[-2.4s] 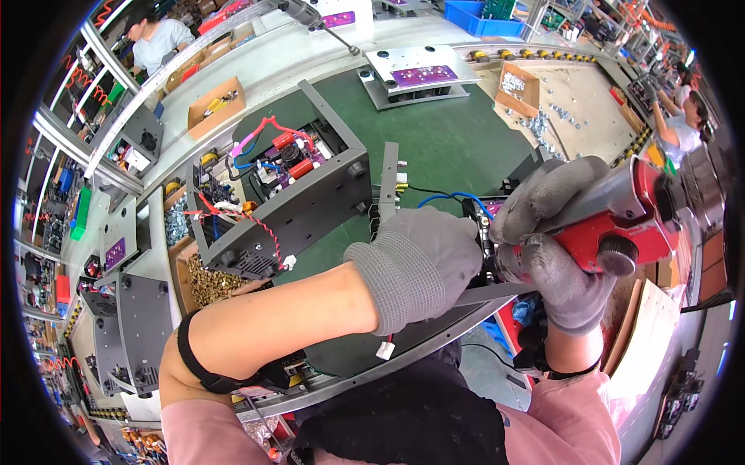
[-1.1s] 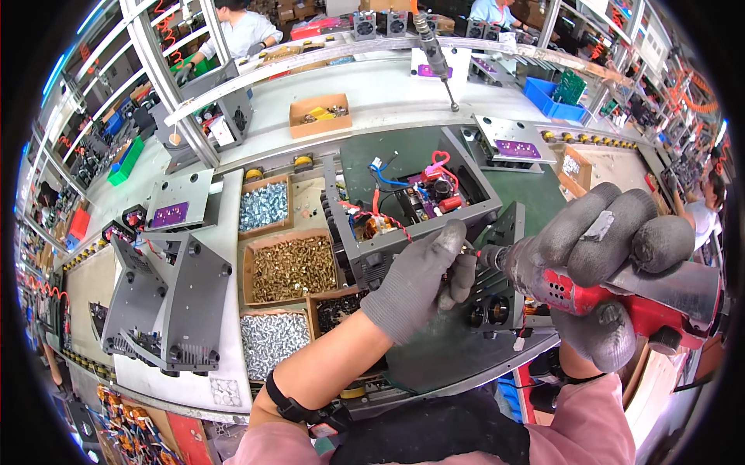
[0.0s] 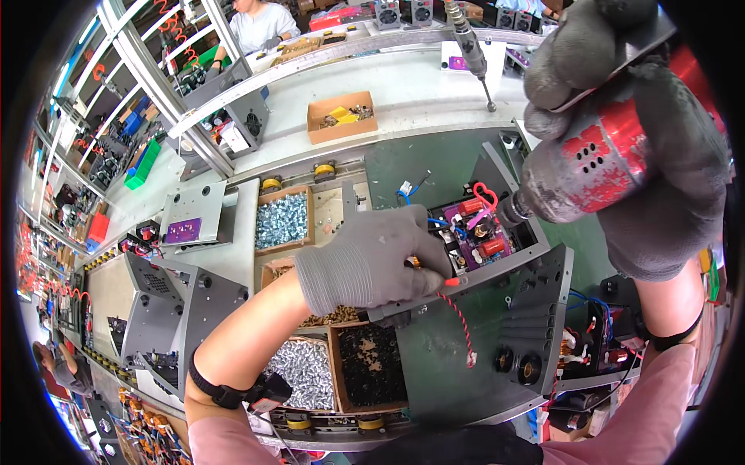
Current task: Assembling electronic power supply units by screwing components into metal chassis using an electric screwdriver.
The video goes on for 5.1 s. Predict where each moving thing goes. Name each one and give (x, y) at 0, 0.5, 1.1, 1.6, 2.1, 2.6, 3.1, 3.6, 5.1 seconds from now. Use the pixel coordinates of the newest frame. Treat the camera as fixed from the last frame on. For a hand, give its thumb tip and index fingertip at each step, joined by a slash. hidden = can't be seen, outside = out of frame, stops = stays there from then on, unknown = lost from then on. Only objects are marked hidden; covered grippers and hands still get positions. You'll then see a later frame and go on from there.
red pneumatic screwdriver: (623, 145) (579, 152) (537, 157) (512, 167) (504, 182) (620, 114) (644, 137) (634, 128) (560, 118)
left hand: (430, 280)/(427, 270) (424, 255)/(410, 246) (425, 267)/(425, 261) (433, 258)/(424, 253) (441, 243)/(430, 236) (453, 172)/(470, 172) (460, 163)/(481, 181) (406, 257)/(421, 228) (407, 236)/(416, 226)
right hand: (695, 122)/(625, 14) (612, 135)/(543, 31) (539, 167)/(510, 93) (480, 193)/(482, 128) (446, 228)/(466, 159) (657, 77)/(585, 1) (685, 120)/(620, 5) (676, 97)/(622, 10) (509, 133)/(499, 75)

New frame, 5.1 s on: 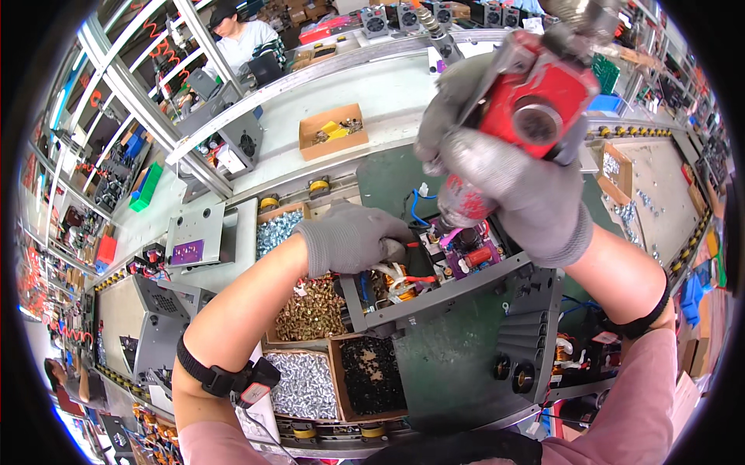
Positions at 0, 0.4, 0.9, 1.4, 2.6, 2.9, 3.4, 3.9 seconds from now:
red pneumatic screwdriver: (518, 122) (469, 148) (434, 143) (414, 129) hidden hidden hidden hidden
power supply chassis with circuit boards: (436, 262) (434, 262) (431, 263) (441, 260) (408, 234) (435, 189) (455, 269) (495, 283)
power supply chassis with circuit boards: (573, 337) (573, 337) (573, 337) (573, 337) (573, 310) (611, 230) (616, 290) (622, 231)
left hand: (395, 249)/(405, 237) (395, 245)/(400, 238) (401, 243)/(401, 235) (399, 251)/(402, 241) (330, 206)/(321, 180) (342, 184)/(338, 145) (418, 375)/(388, 356) (465, 370)/(423, 308)
right hand: (458, 148)/(450, 85) (407, 184)/(407, 126) (381, 187)/(380, 128) (375, 146)/(373, 118) (633, 244)/(632, 233) (668, 245)/(673, 236) (649, 325)/(651, 317) (642, 277)/(646, 276)

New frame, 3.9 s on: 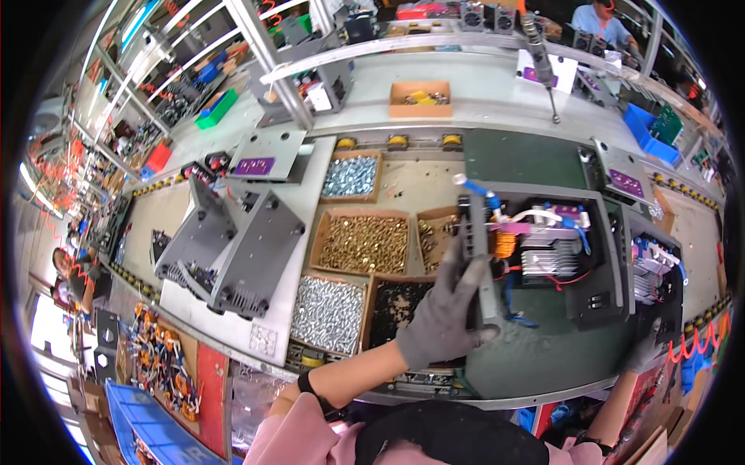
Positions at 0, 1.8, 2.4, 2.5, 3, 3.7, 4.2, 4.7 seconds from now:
red pneumatic screwdriver: hidden hidden hidden hidden (662, 209) (606, 147) (605, 148) (608, 154)
power supply chassis with circuit boards: (541, 256) (586, 253) (586, 253) (586, 253) (554, 256) (551, 253) (550, 254) (546, 261)
left hand: (495, 331)/(479, 254) (616, 257)/(616, 260) (610, 274)/(590, 285) (601, 248)/(584, 256) (528, 234)/(532, 193) (538, 201)/(536, 190) (533, 216)/(537, 193) (539, 163)/(547, 159)

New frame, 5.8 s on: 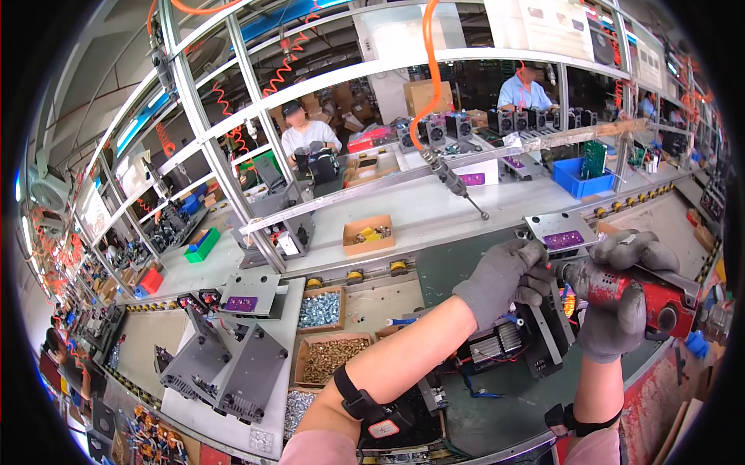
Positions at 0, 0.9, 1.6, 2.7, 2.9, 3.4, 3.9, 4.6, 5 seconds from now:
red pneumatic screwdriver: (629, 296) (679, 293) (644, 227) (680, 258) hidden hidden hidden (656, 410) (656, 410)
power supply chassis with circuit boards: (489, 343) (489, 343) (489, 343) (489, 343) (483, 335) (489, 337) (480, 342) (426, 362) (444, 328)
power supply chassis with circuit boards: (573, 305) (573, 305) (590, 309) (595, 300) (595, 300) (595, 300) (595, 300) (587, 305) (557, 297)
left hand: (535, 242)/(544, 259) (606, 259)/(606, 273) (572, 297)/(570, 267) (443, 390)/(433, 358) (467, 422)/(448, 379) (458, 410)/(436, 373) (451, 413)/(402, 371) (362, 337)/(362, 326) (413, 250)/(410, 249)
right hand: (631, 302)/(649, 246) (691, 304)/(701, 259) (618, 234)/(623, 222) (666, 256)/(673, 238) (679, 330)/(693, 312) (640, 389)/(662, 378) (620, 374)/(637, 361) (641, 324)/(645, 321) (617, 319)/(634, 303)

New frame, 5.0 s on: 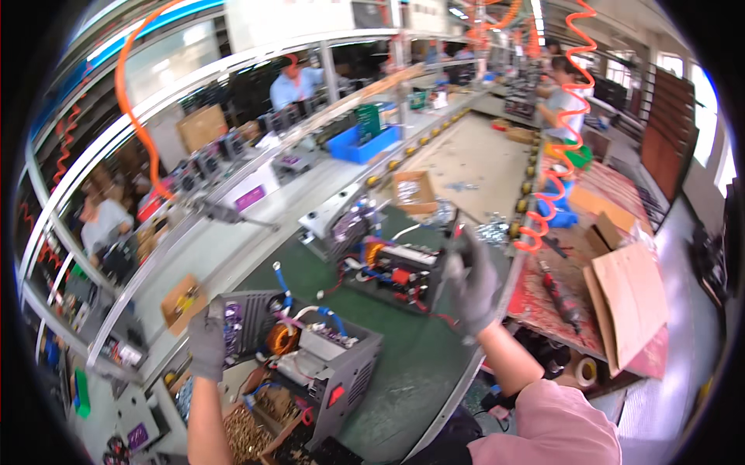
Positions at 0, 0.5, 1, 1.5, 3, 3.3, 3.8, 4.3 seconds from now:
power supply chassis with circuit boards: (297, 355) (331, 329) (478, 149) stops
power supply chassis with circuit boards: (390, 262) (516, 105) stops
grey chassis with fan grille and red switch: outside outside outside outside outside outside outside (309, 372)
green work pallet: (367, 325) (394, 313) (431, 249) (468, 167) stops
light grey work pallet: outside outside outside outside (242, 411) (273, 415) (285, 417) (272, 423)
left hand: (220, 302)/(220, 300) (292, 251)/(282, 245) (169, 248)/(144, 237) outside/(247, 455) (398, 418)/(377, 402) (439, 389)/(425, 371) (428, 447)/(429, 431) (271, 453)/(246, 435)
right hand: (455, 260)/(466, 236) (370, 451)/(346, 436) (475, 327)/(470, 301) (482, 305)/(486, 285) (462, 234)/(467, 228) (455, 243)/(454, 236) (458, 247)/(451, 246) (312, 293)/(319, 272)

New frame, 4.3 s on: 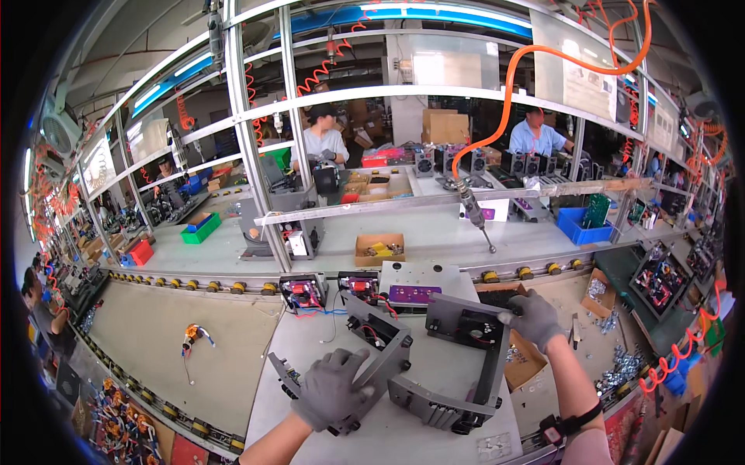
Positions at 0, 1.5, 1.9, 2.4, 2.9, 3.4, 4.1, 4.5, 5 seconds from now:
grey chassis with fan grille and red switch: (456, 363) (487, 368) (468, 364) (419, 351) (447, 351) (443, 344) stops
grey chassis with fan grille and red switch: (347, 366) (273, 363) (277, 348) (281, 345) (295, 340) stops
copper toroidal coil with wires: (193, 334) (193, 334) (193, 334) (193, 334) (193, 334) (202, 328) (257, 373) (276, 427) (382, 461)
left hand: (377, 394)/(370, 368) (366, 412)/(356, 389) (371, 388)/(356, 363) (369, 383)/(361, 358) (252, 372)/(250, 368) (230, 352)/(233, 360) (263, 390)/(259, 364) (288, 440)/(272, 393) outside/(406, 437)
right hand: (506, 310)/(516, 300) (517, 376)/(516, 368) (486, 377)/(488, 370) (463, 366)/(464, 357) (497, 372)/(491, 368) (545, 351)/(542, 348) (495, 349)/(490, 347) (512, 353)/(507, 351) (433, 413)/(428, 396)

